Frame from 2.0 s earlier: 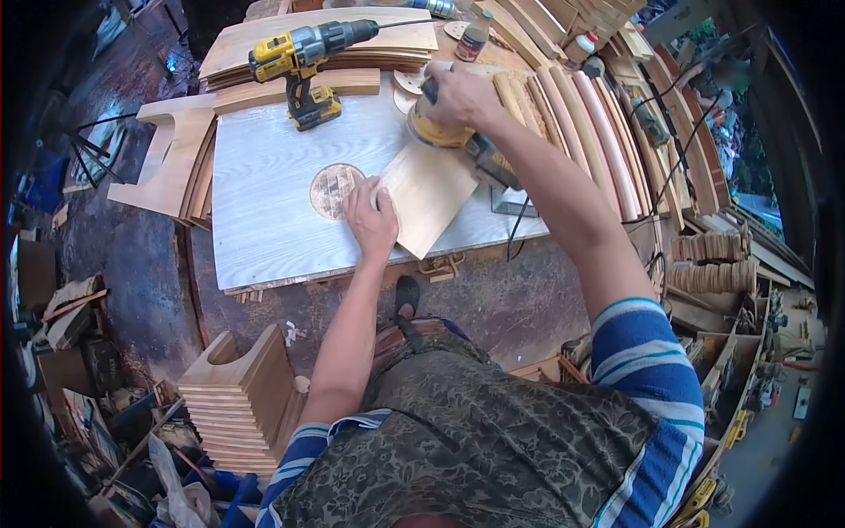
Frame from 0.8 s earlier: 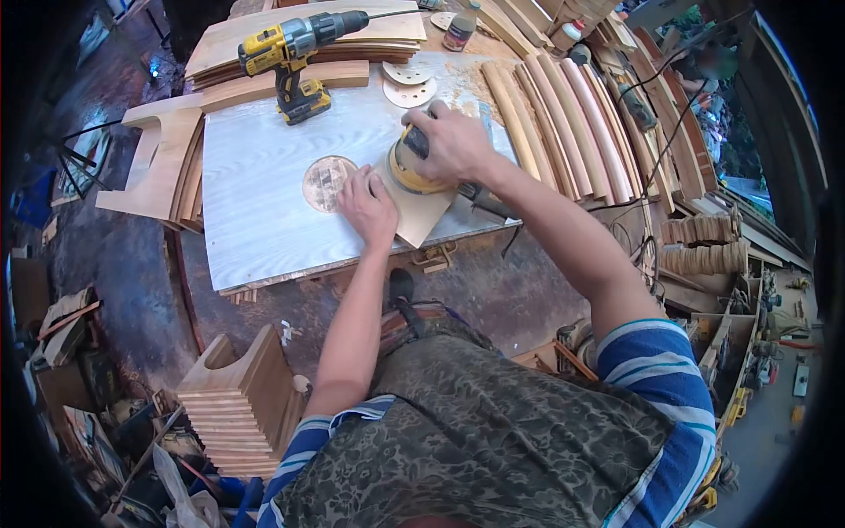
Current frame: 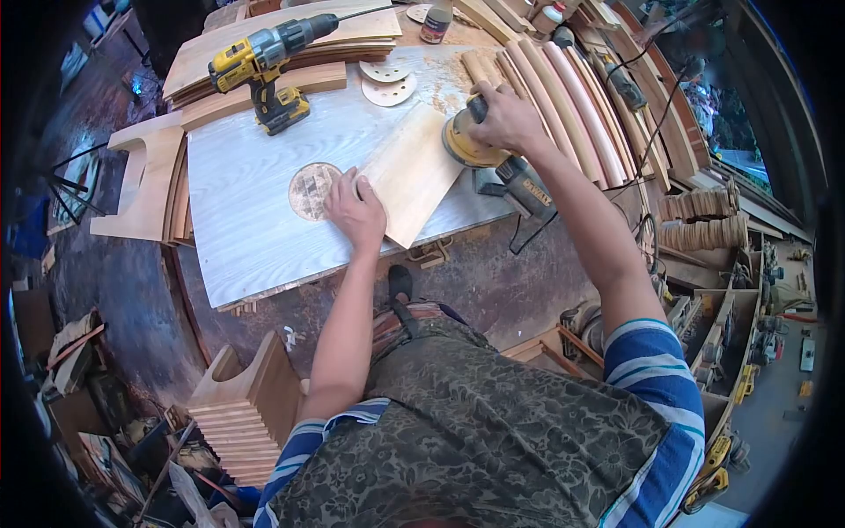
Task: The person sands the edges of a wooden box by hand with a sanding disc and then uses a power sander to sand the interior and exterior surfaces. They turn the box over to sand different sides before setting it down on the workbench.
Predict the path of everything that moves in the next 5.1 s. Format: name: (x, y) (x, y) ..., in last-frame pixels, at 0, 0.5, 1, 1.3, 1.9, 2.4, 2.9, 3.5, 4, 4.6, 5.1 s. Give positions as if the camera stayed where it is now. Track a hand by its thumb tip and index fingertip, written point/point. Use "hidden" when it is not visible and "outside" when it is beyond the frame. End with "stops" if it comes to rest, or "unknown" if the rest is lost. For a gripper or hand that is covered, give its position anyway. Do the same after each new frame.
yellow and black orbital sander: (477, 137) (431, 187) (435, 190) (417, 214) (412, 210) (405, 203) (370, 171) (351, 199) (374, 122) (414, 134) (399, 137)
light wooden box: (413, 173) (407, 183) (396, 185) (393, 186) (393, 183) (385, 181) (386, 196) (385, 212) (390, 183) (395, 176) (400, 175)
left hand: (363, 179)/(354, 170) (362, 182)/(346, 171) (399, 260)/(355, 226) (408, 258)/(365, 225) (404, 252)/(354, 218) (410, 257)/(371, 220) (413, 246)/(380, 223) (411, 251)/(388, 234) (406, 259)/(387, 240) (388, 249)/(345, 196) (390, 234)/(355, 191)
right hand: (477, 128)/(479, 93) (425, 185)/(425, 143) (436, 187)/(431, 143) (416, 217)/(407, 172) (410, 211)/(406, 167) (405, 200)/(397, 152) (360, 162)/(354, 116) (333, 195)/(329, 153) (356, 113)/(353, 75) (404, 125)/(400, 82) (390, 126)/(383, 85)

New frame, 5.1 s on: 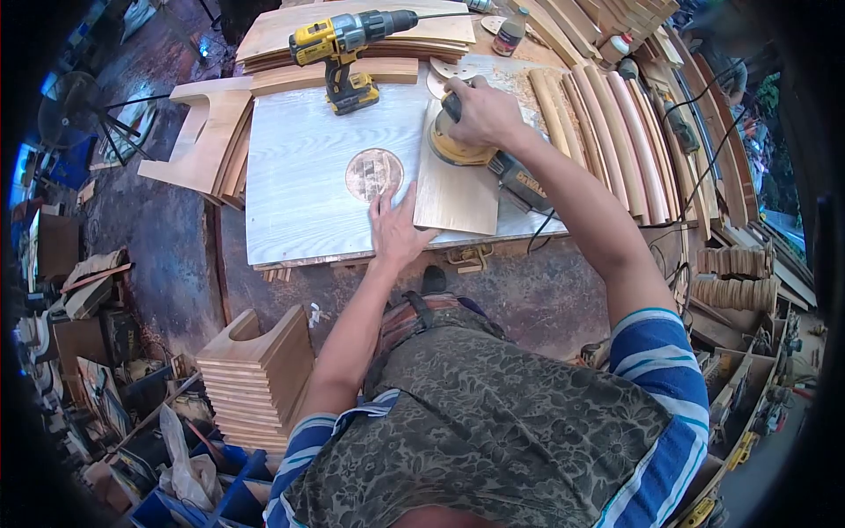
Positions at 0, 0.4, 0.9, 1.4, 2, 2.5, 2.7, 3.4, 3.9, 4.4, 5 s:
yellow and black orbital sander: (462, 137) (457, 134) (471, 137) (454, 153) (470, 189) (440, 198) (435, 196) (428, 184) (477, 197) (488, 189) (502, 113)
light wooden box: (457, 174) (459, 173) (461, 171) (457, 187) (458, 165) (456, 159) (455, 154) (459, 163) stops
left hand: (437, 229)/(411, 182) (434, 228)/(410, 181) (434, 227)/(409, 184) (433, 222)/(408, 184) (434, 220)/(409, 184) (430, 231)/(406, 198) (429, 228)/(405, 199) (428, 222)/(402, 192) stops
right hand: (455, 126)/(453, 86) (451, 121)/(448, 84) (463, 129)/(462, 89) (452, 149)/(447, 107) (464, 184)/(463, 148) (433, 194)/(425, 155) (430, 191)/(423, 152) (414, 177)/(411, 135) (467, 189)/(472, 155) (485, 185)/(483, 142) (496, 98)/(498, 63)

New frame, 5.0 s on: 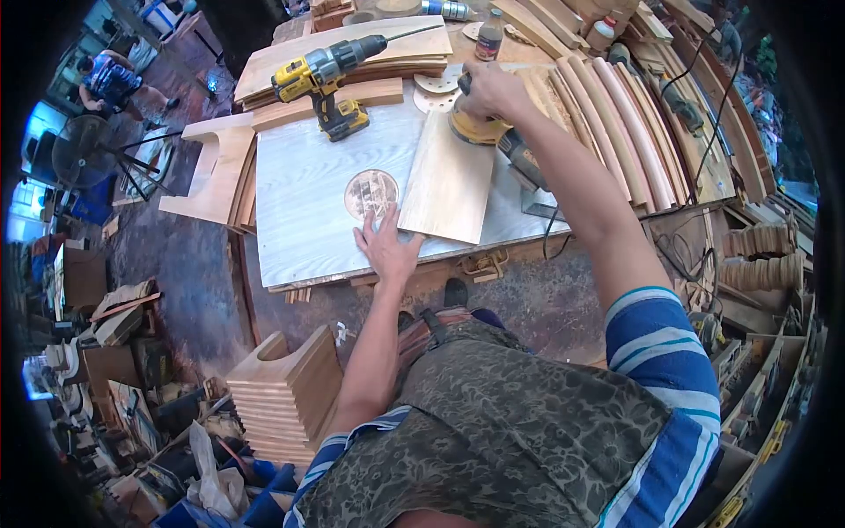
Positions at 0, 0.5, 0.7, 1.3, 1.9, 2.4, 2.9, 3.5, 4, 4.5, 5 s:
yellow and black orbital sander: (482, 119) (458, 104) (453, 124) (466, 110) (482, 221) (425, 138) (488, 169) (534, 169) (438, 173) (429, 178) (425, 188)
light wooden box: (450, 176) (446, 176) (445, 176) (445, 173) (446, 176) (439, 187) (442, 174) (452, 190) (427, 199) (428, 207) (419, 223)
right hand: (472, 105)/(471, 70) (443, 91)/(441, 61) (444, 105)/(436, 75) (452, 98)/(448, 66) (471, 219)/(466, 187) (407, 127)/(402, 92) (482, 165)/(479, 127) (551, 169)/(530, 107) (436, 171)/(407, 118) (426, 171)/(404, 114) (418, 177)/(399, 125)

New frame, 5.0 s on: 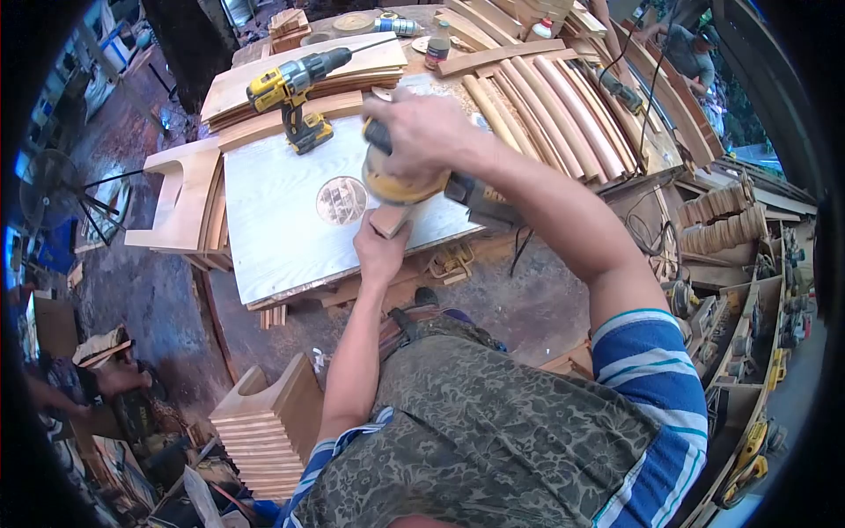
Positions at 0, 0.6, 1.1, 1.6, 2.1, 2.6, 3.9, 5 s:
yellow and black orbital sander: (404, 169) (474, 114) (405, 188) (466, 140) (453, 164) (430, 175) (530, 97) (449, 153)
light wooden box: (395, 214) (424, 186) (394, 235) (423, 206) (411, 218) (397, 223) (450, 157) (439, 205)
left hand: (409, 222)/(391, 213) (404, 232)/(394, 217) (411, 239)/(398, 225) (411, 238)/(398, 224) (413, 240)/(404, 223) (410, 242)/(396, 225) (452, 168)/(432, 151) (453, 198)/(439, 166)
right hand: (398, 159)/(377, 116) (469, 101)/(458, 61) (389, 179)/(383, 144) (455, 126)/(445, 88) (444, 154)/(428, 115) (410, 160)/(394, 124) (545, 87)/(501, 26) (463, 134)/(420, 73)

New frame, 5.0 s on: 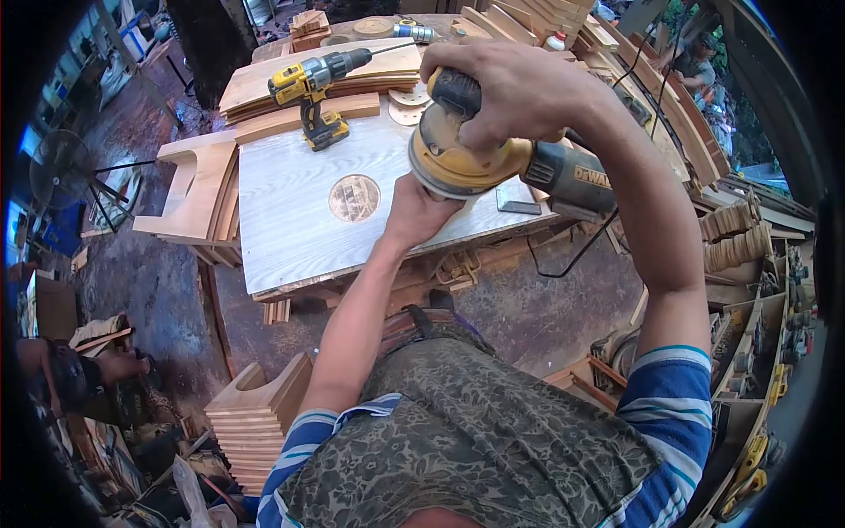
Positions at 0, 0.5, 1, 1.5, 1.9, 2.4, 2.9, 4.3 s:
yellow and black orbital sander: (466, 147) (464, 146) (464, 147) (524, 121) (522, 123) (462, 139) (522, 131) (600, 121)
light wooden box: (452, 202) (444, 202) (453, 206) (464, 182) (460, 181) (449, 198) (458, 194) (482, 189)
left hand: (466, 196)/(453, 165) (462, 198)/(451, 173) (463, 203)/(451, 174) (459, 199)/(445, 174) (454, 198)/(442, 171) (451, 208)/(441, 176) (453, 212)/(441, 184) (493, 194)/(478, 142)
right hand: (480, 129)/(441, 70) (474, 131)/(440, 73) (477, 135)/(442, 76) (527, 109)/(506, 56) (527, 109)/(506, 55) (470, 124)/(440, 66) (526, 117)/(504, 59) (607, 118)/(593, 67)

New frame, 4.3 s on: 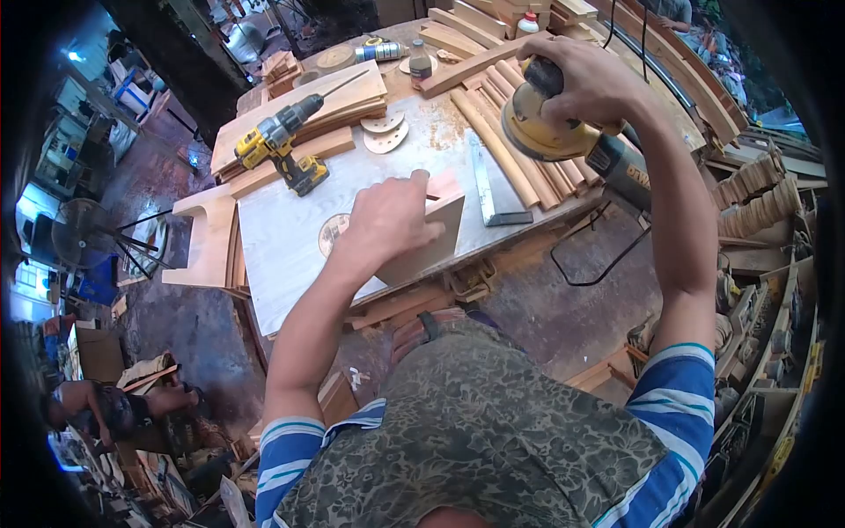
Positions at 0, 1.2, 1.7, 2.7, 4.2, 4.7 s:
yellow and black orbital sander: (552, 119) (377, 250) (383, 243) (378, 242) (426, 203) (421, 176)
light wooden box: (428, 227) hidden hidden hidden (399, 246) (410, 233)
left hand: (438, 231)/(418, 177) (411, 258)/(400, 237) (416, 258)/(406, 235) (415, 260)/(405, 237) (402, 268)/(387, 238) (404, 267)/(383, 242)
right hand: (558, 113)/(531, 54) (381, 244)/(351, 205) (388, 239)/(359, 197) (377, 239)/(358, 186) (411, 192)/(396, 156) (406, 165)/(393, 126)

